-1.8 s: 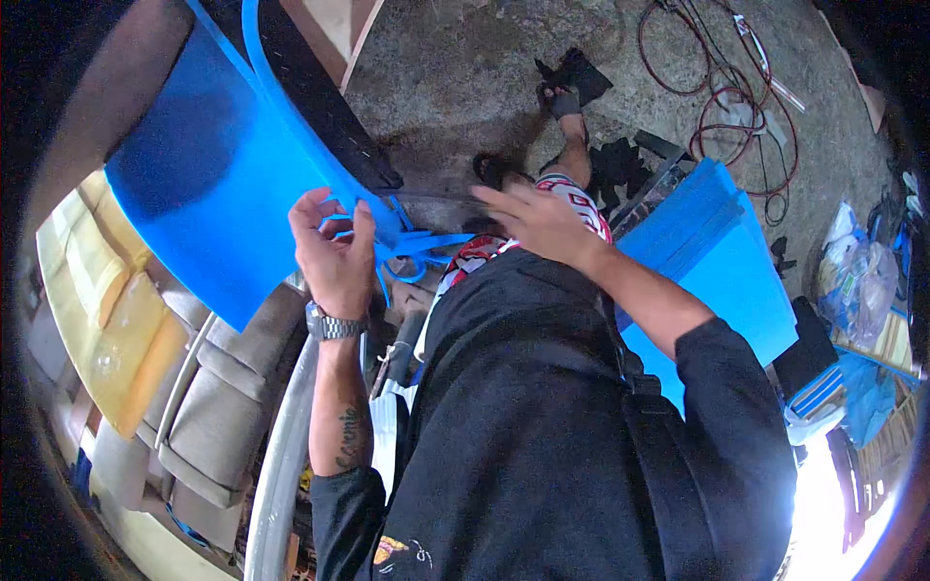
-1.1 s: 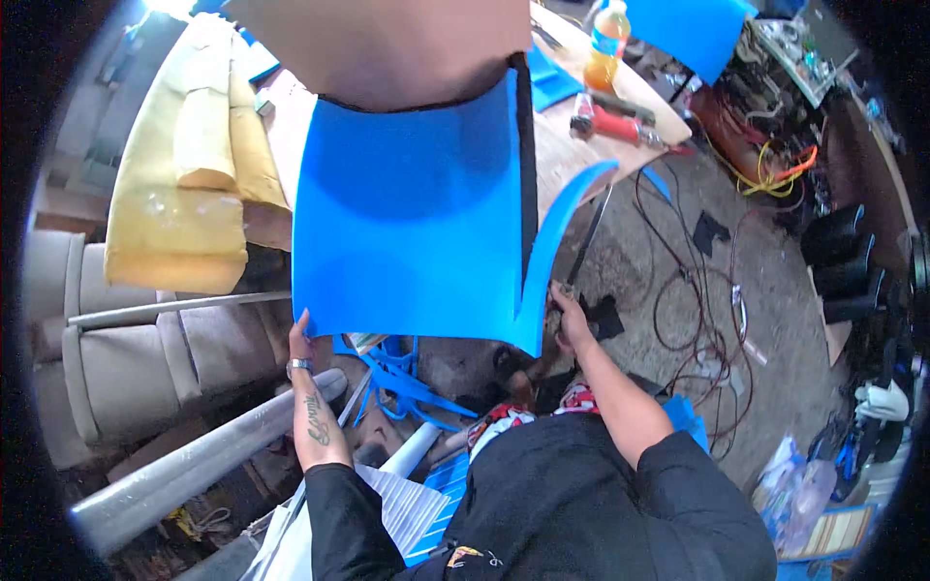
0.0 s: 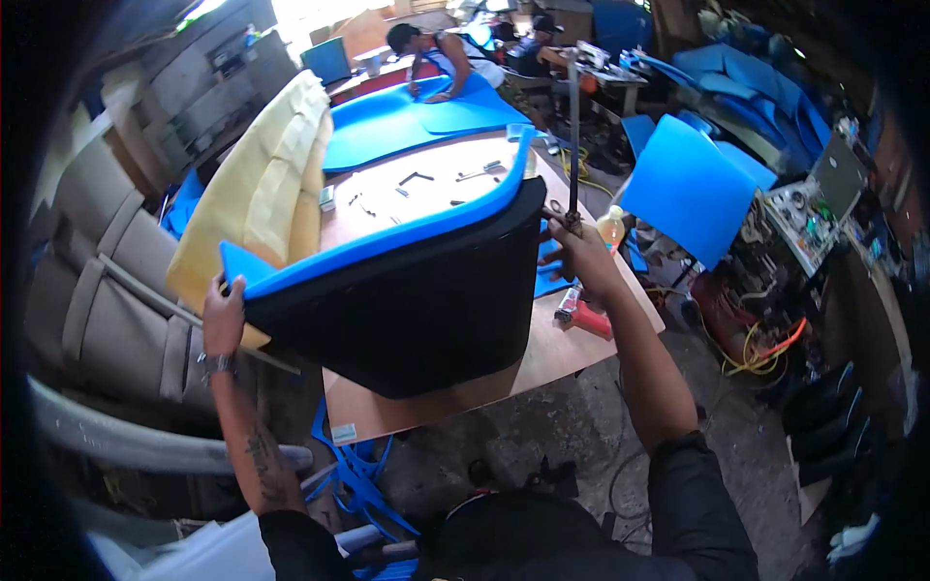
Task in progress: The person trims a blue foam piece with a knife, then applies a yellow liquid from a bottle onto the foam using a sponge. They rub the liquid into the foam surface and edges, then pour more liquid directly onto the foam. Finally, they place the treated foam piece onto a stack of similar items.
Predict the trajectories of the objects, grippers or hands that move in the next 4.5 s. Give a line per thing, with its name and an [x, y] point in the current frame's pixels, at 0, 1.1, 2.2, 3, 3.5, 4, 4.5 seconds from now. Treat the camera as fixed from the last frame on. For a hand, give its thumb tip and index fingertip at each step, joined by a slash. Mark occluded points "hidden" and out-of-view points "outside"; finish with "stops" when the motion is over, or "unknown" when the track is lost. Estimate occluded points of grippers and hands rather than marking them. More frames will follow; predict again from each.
wooden chair with black back and blue foam lining: [407, 298] [410, 318] stops
long knife with wrapped handle: [573, 167] [639, 204] [600, 215] [488, 339] [454, 277] [357, 330] [274, 387]
long narrow blue foam strip: [436, 224] [473, 171] [487, 155] [612, 177] [576, 172] [623, 186] [616, 237]
left hand: [241, 280]/[227, 276] [510, 162]/[485, 169] [536, 156]/[504, 164] [571, 165]/[539, 164] [462, 213]/[447, 201] [470, 215]/[455, 202] [459, 221]/[454, 209]
right hand: [552, 225]/[543, 216] [690, 226]/[679, 206] [642, 250]/[637, 231] [504, 448]/[515, 402] [453, 324]/[474, 316] [354, 391]/[372, 379] [246, 458]/[258, 436]

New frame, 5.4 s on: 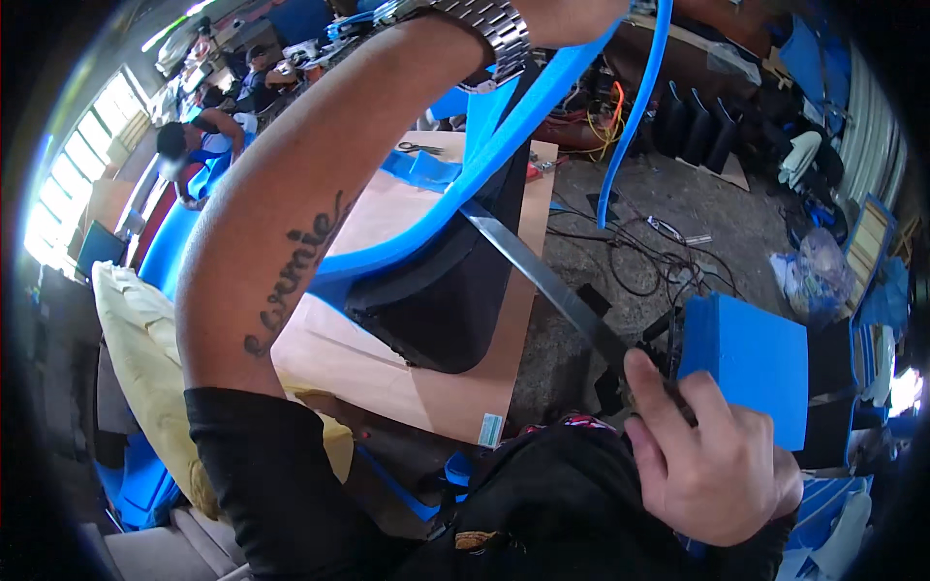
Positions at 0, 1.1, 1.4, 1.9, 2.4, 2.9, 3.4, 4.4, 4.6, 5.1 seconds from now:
long knife with wrapped handle: [581, 312] [615, 286] [597, 302] [566, 356] [475, 428] [457, 424] [417, 411] [336, 402] [354, 374] [400, 300]
long narrow blue foam strip: [559, 80] [540, 171] [541, 172] [537, 174] [537, 184] [495, 228] [479, 232] [422, 234] [444, 229] [420, 223]
left hand: outside/[593, 4] [472, 294]/[435, 257] [485, 202]/[442, 183] [503, 178]/[477, 177] [531, 177]/[496, 172] [470, 202]/[444, 183] [396, 250]/[395, 230] [391, 246]/[404, 217] [396, 271]/[400, 227] [392, 257]/[389, 222]
right hand: [639, 438]/[634, 357] [659, 379]/[654, 313] [644, 393]/[646, 329] [600, 457]/[600, 391] [504, 558]/[499, 501] [452, 556]/[468, 488] [386, 569]/[404, 504] [312, 454]/[313, 429] [342, 428]/[363, 387] [385, 312]/[392, 314]

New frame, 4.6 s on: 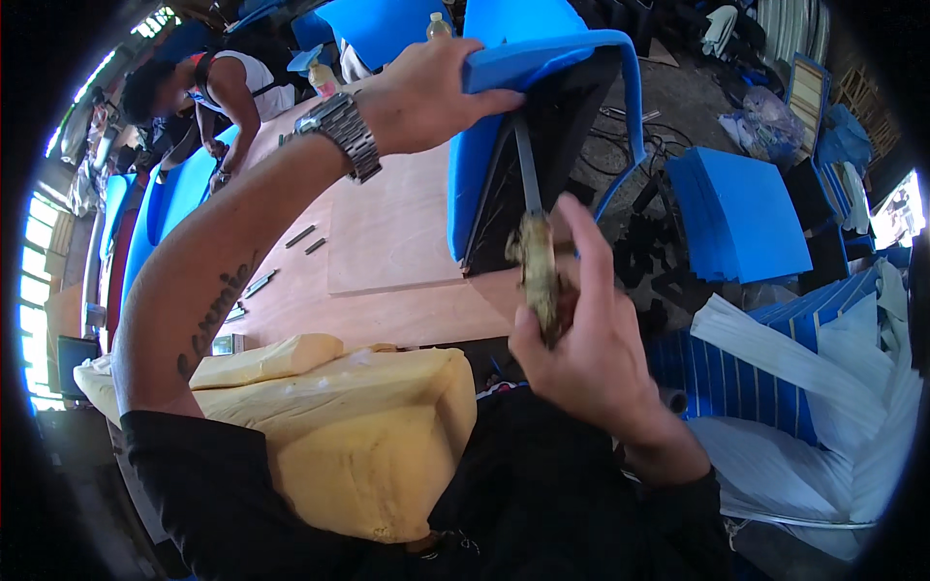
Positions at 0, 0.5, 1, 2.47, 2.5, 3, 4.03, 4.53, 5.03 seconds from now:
long knife with wrapped handle: [533, 218] [510, 144] [486, 192] [470, 282] [470, 269] [471, 281] [517, 320] [560, 280] [641, 213]
long narrow blue foam strip: [559, 48] [517, 54] [488, 83] [461, 159] [463, 160] [469, 163] [417, 80] [533, 504] outside
left hand: [511, 102]/[478, 73] [495, 93]/[457, 75] [495, 86]/[462, 85] [453, 204]/[446, 201] [453, 206]/[446, 201] [455, 205]/[447, 200] [413, 28]/[403, 29] unknown
right hand: [536, 312]/[559, 224] [505, 156]/[491, 175] [470, 212]/[476, 215] [467, 298]/[473, 294] [464, 284]/[470, 281] [464, 290]/[473, 288] [531, 353]/[538, 347] [605, 278]/[603, 262] [654, 214]/[652, 206]

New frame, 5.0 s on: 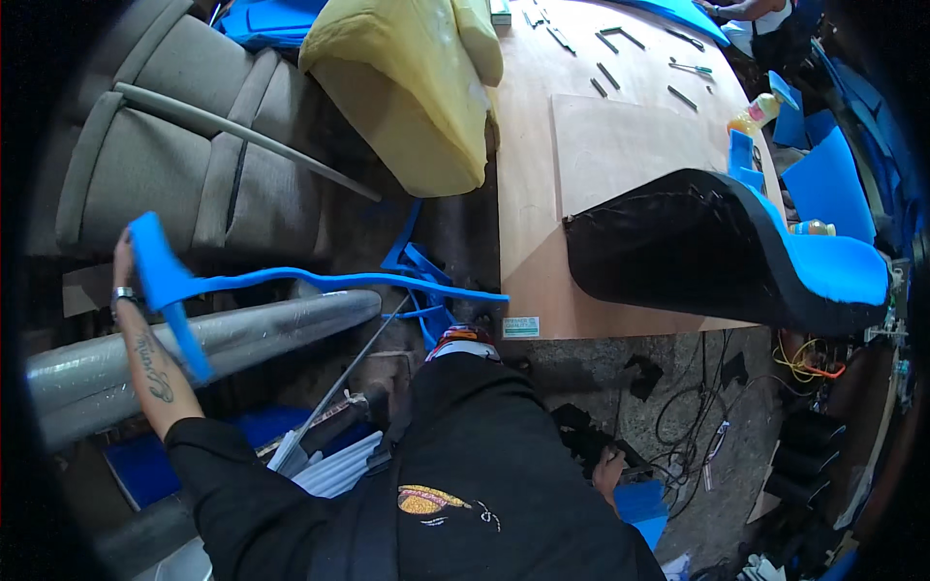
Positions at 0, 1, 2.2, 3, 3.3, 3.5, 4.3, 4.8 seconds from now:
wooden chair with black back and blue foam lining: [712, 247] [756, 273] [695, 290] [716, 377] [678, 347] [659, 271] [623, 182] [662, 178]
long knife with wrapped handle: [613, 436] [793, 281] hidden hidden hidden hidden [786, 253] [786, 253]
bottle of yellow liquid with blue and pink label: [811, 229] [811, 229] [804, 184] [794, 188] stops
small stained blue sponge pad: hidden [751, 189] [751, 189] [751, 189] [751, 189] [751, 189] [752, 192] [759, 168]
flat rectangular blue foam piece: [743, 157] [743, 157] [743, 157] [743, 157] [743, 157] [743, 157] [743, 157] [741, 176]
left hand: [151, 228]/[152, 214] [822, 392]/[842, 254] [850, 268]/[813, 263] [728, 535]/[703, 526] [681, 499]/[667, 496] [654, 421]/[644, 412] [672, 317]/[654, 292] [768, 219]/[747, 185]
right hand: [609, 450]/[618, 450] [776, 307]/[782, 310] [785, 193]/[795, 184] [809, 380]/[786, 367] [781, 380]/[754, 381] [767, 346]/[741, 344] [745, 223]/[746, 208] [761, 194]/[758, 190]

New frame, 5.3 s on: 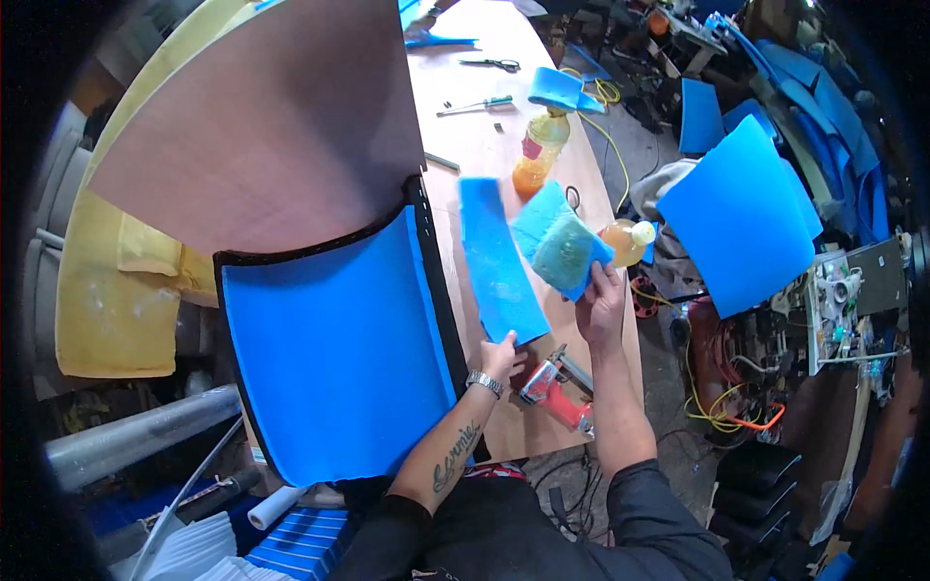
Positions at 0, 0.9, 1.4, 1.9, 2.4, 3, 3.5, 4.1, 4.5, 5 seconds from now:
bottle of yellow liquid with blue and pink label: [625, 243] [625, 243] [625, 243] [626, 243] [558, 507] hidden hidden [184, 520] [199, 466] [207, 426]
small stained blue sponge pad: [562, 244] [508, 471] [691, 391] [711, 420] [625, 360] [338, 515] [333, 505] [352, 465] [363, 447] [372, 423]
left hand: [514, 332]/[504, 344] [501, 480]/[509, 463] [580, 346]/[612, 345] [570, 236]/[594, 222] [446, 347]/[425, 247] outside/[138, 556] [154, 574]/[126, 512] [130, 459]/[141, 402] [144, 421]/[152, 379] [169, 393]/[169, 364]
right hand: [595, 265]/[587, 249] [527, 494]/[562, 457] [698, 402]/[685, 382] [714, 422]/[708, 413] [640, 366]/[630, 346] [352, 509]/[338, 494] [349, 501]/[333, 482] [366, 458]/[342, 438] [377, 438]/[349, 422] [382, 424]/[355, 403]

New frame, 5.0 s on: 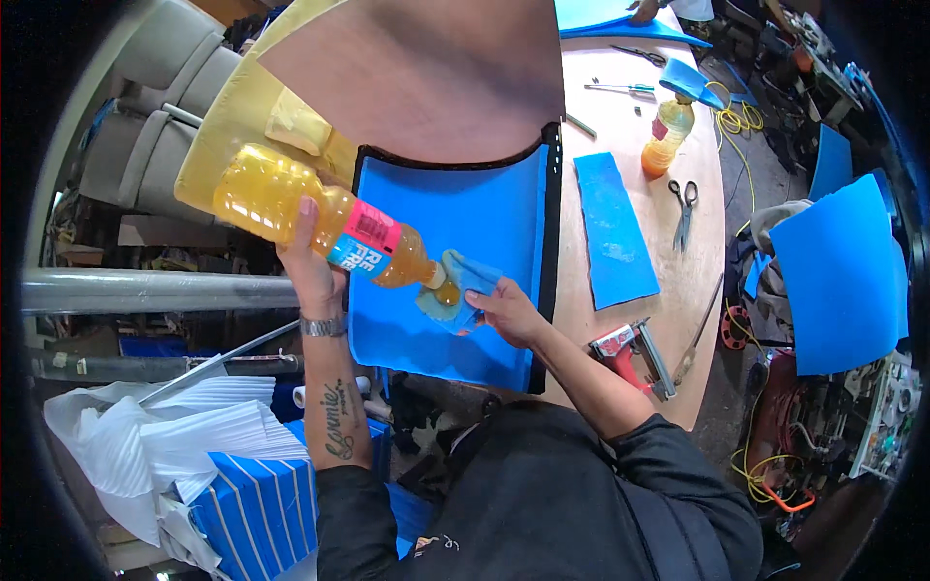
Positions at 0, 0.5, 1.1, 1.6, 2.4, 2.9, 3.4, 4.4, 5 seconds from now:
bottle of yellow liquid with blue and pink label: [327, 221] [344, 338] [354, 353] [364, 344] [357, 345] [308, 332] [306, 339] [373, 359] [346, 394]
small stained blue sponge pad: [459, 290] [549, 138] [547, 176] [534, 303] [542, 247] [486, 365] [432, 412] [472, 404] [537, 282]
left hand: [297, 204]/[305, 189] [313, 352]/[324, 333] [312, 376]/[334, 352] [319, 366]/[342, 341] [309, 365]/[335, 337] [270, 326]/[299, 278] [292, 344]/[286, 306] [340, 329]/[357, 304] [307, 382]/[326, 361]
right hand: [466, 298]/[450, 277] [564, 153]/[551, 131] [563, 205]/[543, 197] [552, 299]/[536, 294] [553, 282]/[538, 270] [488, 370]/[490, 342] [442, 421]/[438, 389] [476, 411]/[470, 382] [544, 308]/[535, 294]

